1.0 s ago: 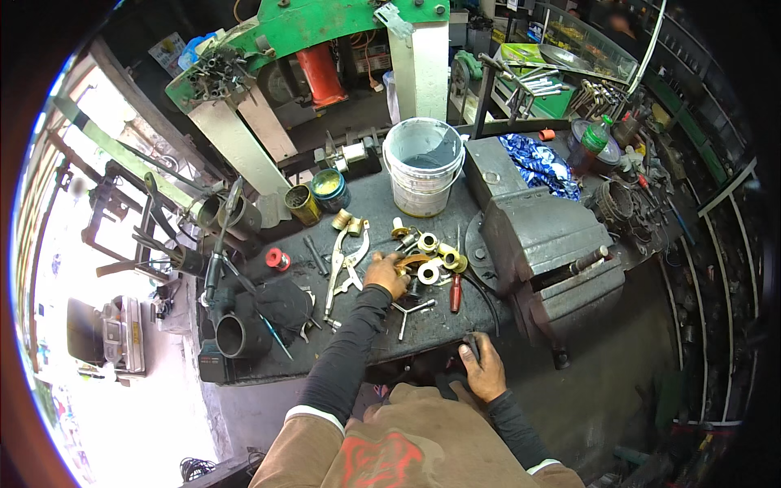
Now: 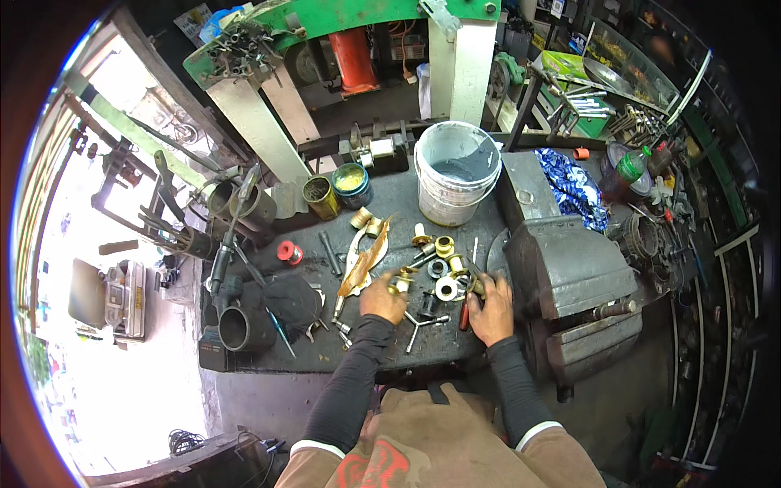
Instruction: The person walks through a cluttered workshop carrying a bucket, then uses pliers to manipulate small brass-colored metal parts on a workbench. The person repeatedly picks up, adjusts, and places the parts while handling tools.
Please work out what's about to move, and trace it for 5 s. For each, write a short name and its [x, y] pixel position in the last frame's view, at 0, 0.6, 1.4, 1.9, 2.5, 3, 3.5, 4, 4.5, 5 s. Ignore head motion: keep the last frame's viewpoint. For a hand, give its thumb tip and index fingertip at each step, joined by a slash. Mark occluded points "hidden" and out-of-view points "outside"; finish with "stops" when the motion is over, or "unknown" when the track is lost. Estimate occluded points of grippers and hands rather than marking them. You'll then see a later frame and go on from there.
bunch of brass-colored and white bushings: [476, 284] [481, 274] [447, 246] [442, 248] [494, 285] [453, 293] [450, 296] [439, 310] [478, 333] [486, 354]
bunch of brass-colored and black bushings: [400, 283] [424, 287] [419, 288] [417, 289] [424, 289] [415, 283] [403, 262] [447, 239] [447, 248] [400, 257]
left hand: [404, 296]/[396, 274] [412, 308]/[405, 297] [435, 321]/[433, 281] [412, 309]/[406, 268] [419, 305]/[427, 259] [422, 300]/[410, 266] [409, 262]/[389, 234] [451, 258]/[435, 220] [454, 259]/[439, 224] [408, 264]/[396, 243]
right hand: [473, 298]/[484, 274] [476, 287]/[486, 269] [437, 262]/[445, 240] [441, 265]/[443, 228] [513, 283]/[502, 253] [450, 314]/[448, 278] [440, 324]/[437, 294] [428, 329]/[428, 305] [468, 354]/[475, 327] [481, 371]/[486, 346]

